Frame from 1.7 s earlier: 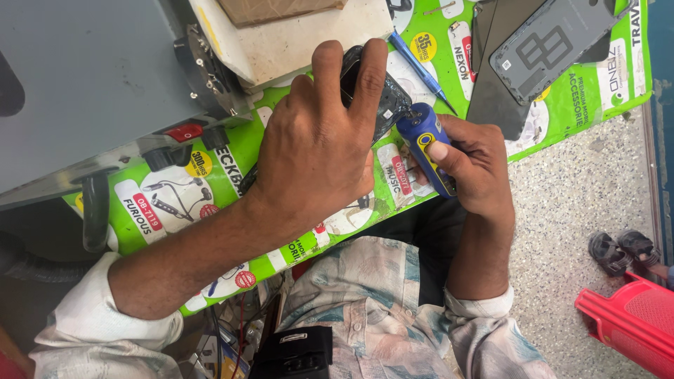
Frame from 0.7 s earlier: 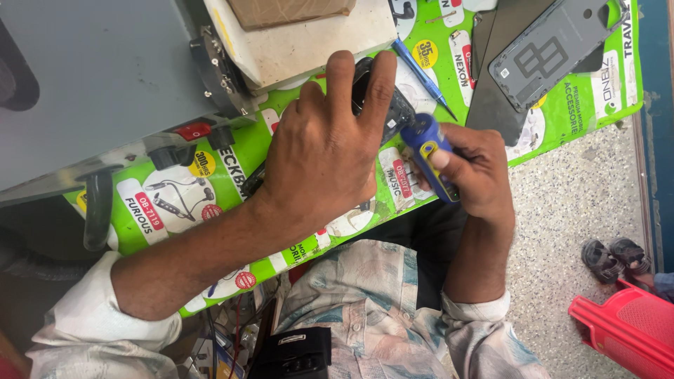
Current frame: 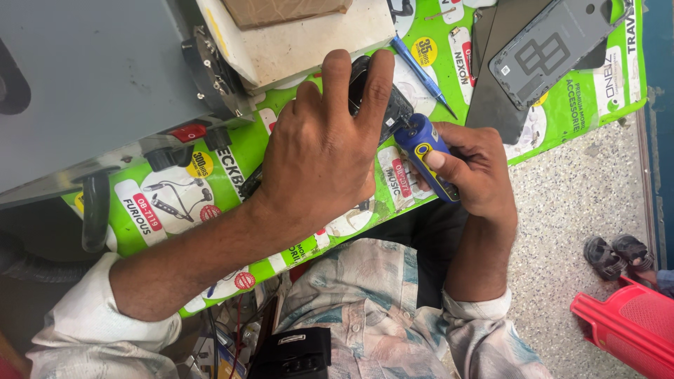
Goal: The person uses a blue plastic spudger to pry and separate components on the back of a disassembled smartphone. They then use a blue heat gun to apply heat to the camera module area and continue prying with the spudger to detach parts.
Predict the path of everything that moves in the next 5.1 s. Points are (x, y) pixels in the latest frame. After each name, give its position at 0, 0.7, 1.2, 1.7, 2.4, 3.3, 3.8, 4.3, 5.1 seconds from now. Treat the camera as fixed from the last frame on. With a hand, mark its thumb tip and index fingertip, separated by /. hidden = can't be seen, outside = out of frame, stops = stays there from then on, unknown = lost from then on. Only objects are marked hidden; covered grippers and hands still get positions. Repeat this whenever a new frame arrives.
disassembled black smartphone: (388, 108) (399, 133) (387, 113) (386, 110) (387, 109) (383, 110) (388, 113) stops
blue and yellow electric tool: (427, 156) (445, 144) (428, 159) (428, 157) (430, 157) (451, 159) (428, 160) (438, 159) (431, 159)
left hand: (348, 131)/(376, 51) (361, 149)/(387, 72) (351, 134)/(373, 56) (348, 135)/(370, 53) (349, 139)/(369, 53) (345, 142)/(366, 54) (350, 140)/(373, 59) stops
right hand: (430, 158)/(412, 139) (460, 136)/(429, 134) (432, 163)/(413, 148) (434, 159)/(414, 148) (437, 155)/(414, 145) (468, 149)/(432, 146) (431, 162)/(414, 153) (445, 157)/(421, 153) (434, 156)/(416, 151)

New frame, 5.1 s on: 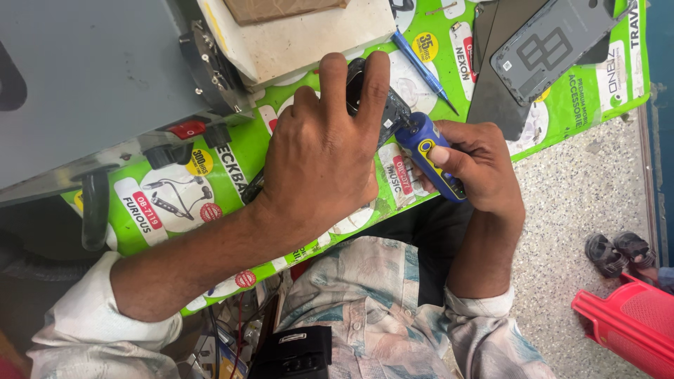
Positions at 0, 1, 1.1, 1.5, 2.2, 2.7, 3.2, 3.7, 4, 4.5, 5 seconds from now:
disassembled black smartphone: (386, 109) (384, 111) (385, 111) (384, 112) (383, 108) (382, 111) (387, 109) (385, 108) (382, 107) (391, 95) (388, 89)
left hand: (347, 134)/(371, 54) (346, 139)/(366, 57) (348, 138)/(367, 57) (347, 142)/(365, 57) (351, 152)/(363, 52) (346, 141)/(363, 56) (346, 128)/(369, 56) (348, 139)/(368, 53) (348, 139)/(368, 51) (353, 136)/(382, 41) (356, 140)/(384, 32)
right hand: (434, 152)/(414, 147) (433, 162)/(416, 158) (431, 160)/(415, 154) (431, 155)/(414, 149) (442, 145)/(419, 139) (433, 163)/(416, 149) (424, 157)/(409, 146) (431, 152)/(412, 141) (426, 148)/(410, 146) (427, 144)/(412, 142) (425, 138)/(412, 134)

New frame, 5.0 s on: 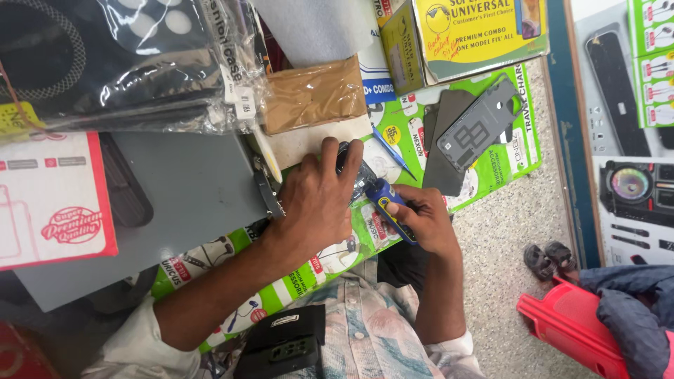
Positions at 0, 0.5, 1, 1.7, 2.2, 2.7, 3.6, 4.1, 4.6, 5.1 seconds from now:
disassembled black smartphone: (359, 176) (356, 175) (356, 174) (358, 174) (356, 174) (358, 173) (357, 177) (350, 175) (361, 203) (358, 200)
blue and yellow electric tool: (391, 208) (389, 207) (413, 194) (387, 207) (390, 205) (389, 208) (400, 205) (362, 88) (374, 140) (374, 140)
thin blue screwdriver-like spudger: (392, 151) (392, 151) (392, 151) (392, 151) (392, 151) (392, 151) (392, 151) (392, 151) (375, 145) (452, 168)
left hand: (338, 209)/(355, 143) (340, 212)/(350, 140) (343, 211)/(349, 139) (342, 210)/(351, 140) (343, 212)/(349, 138) (345, 212)/(350, 139) (343, 215)/(349, 141) (369, 201)/(342, 131) (362, 233)/(362, 162) (355, 230)/(357, 176)
right hand: (388, 205)/(379, 199) (388, 206)/(379, 195) (423, 182)/(400, 182) (383, 207)/(381, 191) (380, 209)/(378, 199) (385, 210)/(380, 196) (407, 192)/(389, 192) (359, 69)/(377, 19) (386, 162)/(390, 154) (434, 176)/(488, 167)

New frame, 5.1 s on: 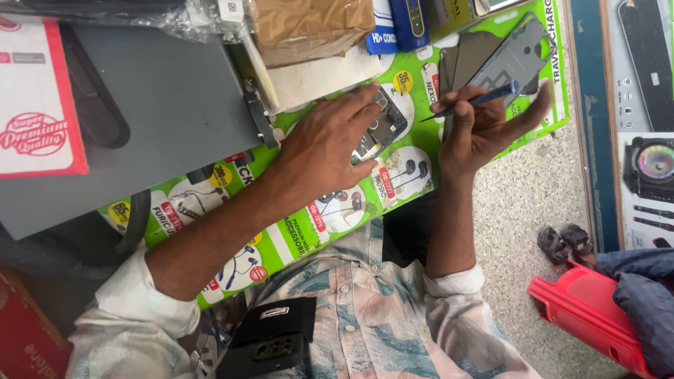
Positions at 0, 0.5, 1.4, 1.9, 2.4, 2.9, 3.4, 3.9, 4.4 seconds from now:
disassembled black smartphone: (375, 133) (371, 134) (372, 130) (372, 129) (371, 130) (364, 132) stops
thin blue screwdriver-like spudger: (476, 101) (446, 109) (433, 120) (434, 122) (438, 117) (442, 120) (436, 116) (445, 117) (439, 122)
left hand: (371, 166)/(375, 105) (369, 163)/(374, 103) (370, 161)/(375, 97) (369, 163)/(373, 97) (370, 163)/(375, 99) (372, 161)/(370, 63) (374, 155)/(373, 58) (375, 160)/(359, 49) (375, 159)/(357, 50)
right hand: (459, 101)/(523, 84) (434, 110)/(473, 91) (418, 125)/(455, 111) (417, 122)/(458, 105) (427, 124)/(461, 105) (426, 122)/(469, 108) (430, 125)/(467, 106) (435, 121)/(479, 107) (438, 123)/(478, 114)

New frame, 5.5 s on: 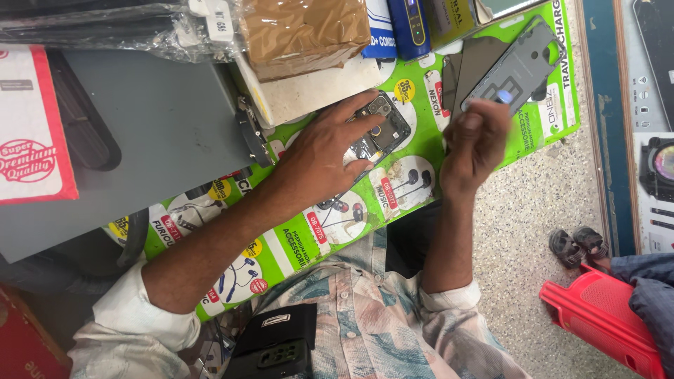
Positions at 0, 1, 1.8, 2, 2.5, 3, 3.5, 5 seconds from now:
disassembled black smartphone: (365, 142) (365, 140) (385, 117) (386, 120) (377, 153) (377, 189) (378, 194) (374, 152)
thin blue screwdriver-like spudger: (499, 100) (462, 97) (347, 87) (326, 95) (454, 119) (430, 126) (391, 131) (454, 94)
left hand: (369, 168)/(382, 118) (370, 168)/(374, 102) (382, 161)/(380, 104) (375, 150)/(379, 106) (379, 154)/(365, 99) (390, 169)/(370, 143) (383, 147)/(373, 143) (360, 187)/(376, 147)
right hand: (449, 117)/(472, 111) (428, 118)/(433, 116) (316, 134)/(320, 128) (301, 134)/(295, 126) (413, 130)/(421, 128) (393, 203)/(391, 132) (397, 217)/(380, 148) (418, 96)/(490, 77)

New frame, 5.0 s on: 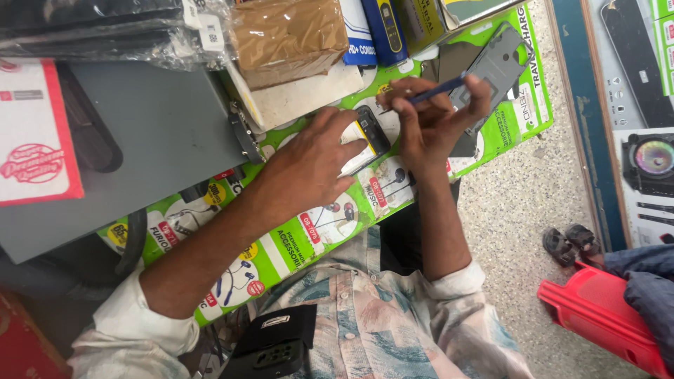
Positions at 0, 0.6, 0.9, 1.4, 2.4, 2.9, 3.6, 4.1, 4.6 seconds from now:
disassembled black smartphone: (356, 149) (354, 147) (348, 145) (323, 170) (323, 170) (328, 165) (330, 165) (324, 166) (323, 166)
thin blue screwdriver-like spudger: (430, 93) (412, 96) (397, 104) (373, 93) (382, 111) (396, 94) (397, 101) (397, 94) (399, 103)
left hand: (349, 187)/(361, 147) (345, 187)/(356, 153) (356, 173)/(355, 142) (350, 109)/(359, 81) (377, 133)/(375, 84) (370, 151)/(374, 80) (373, 147)/(376, 85) (374, 153)/(378, 86) (374, 156)/(377, 85)
right hand: (397, 96)/(460, 74) (386, 104)/(433, 82) (380, 112)/(417, 95) (365, 105)/(390, 77) (369, 121)/(407, 100) (389, 106)/(422, 75) (395, 110)/(424, 84) (389, 107)/(425, 82) (380, 110)/(422, 88)

